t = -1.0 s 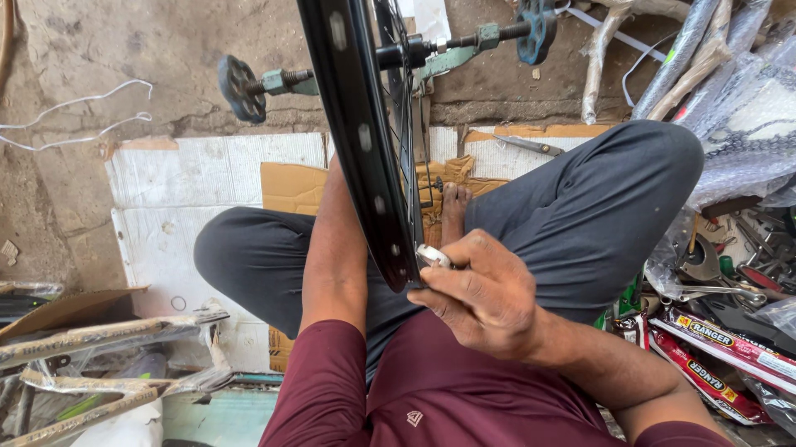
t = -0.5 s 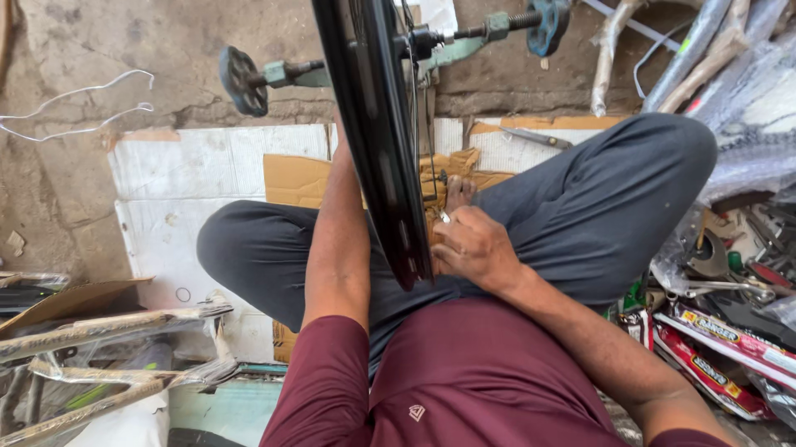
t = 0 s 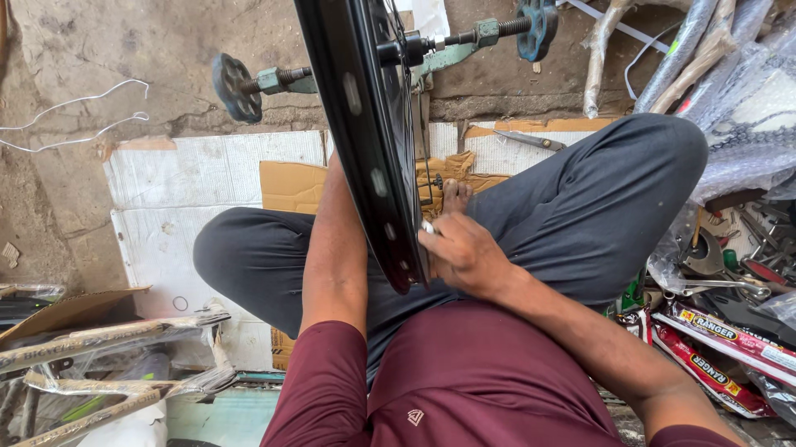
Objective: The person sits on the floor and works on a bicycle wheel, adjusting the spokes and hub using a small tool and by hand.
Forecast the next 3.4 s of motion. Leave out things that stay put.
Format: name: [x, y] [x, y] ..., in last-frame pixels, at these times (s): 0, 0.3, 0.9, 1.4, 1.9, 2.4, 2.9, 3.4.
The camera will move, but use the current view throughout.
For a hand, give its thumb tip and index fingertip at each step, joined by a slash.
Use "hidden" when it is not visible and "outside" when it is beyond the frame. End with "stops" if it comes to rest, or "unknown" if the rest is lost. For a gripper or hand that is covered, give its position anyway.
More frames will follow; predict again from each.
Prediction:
black bicycle wheel: [371, 124] [368, 125] [366, 132] [362, 133] [347, 126] [364, 128] [382, 149] [386, 69]
small round silver spoke wrench: [428, 227] [445, 251] [426, 237] [425, 202] [430, 196] [459, 191] [488, 186] [488, 186]
left hand: [363, 89]/[376, 88] [364, 87]/[378, 86] [365, 92]/[377, 91] [365, 100]/[376, 99] [366, 107]/[375, 106] [381, 132]/[384, 133] [398, 244]/[400, 237] [359, 88]/[380, 53]
right hand: [430, 247]/[417, 233] [424, 315]/[434, 268] [428, 262]/[420, 249] [423, 225]/[416, 207] [417, 221]/[416, 197] [457, 166]/[462, 156] [405, 258]/[414, 229] [404, 202]/[413, 182]

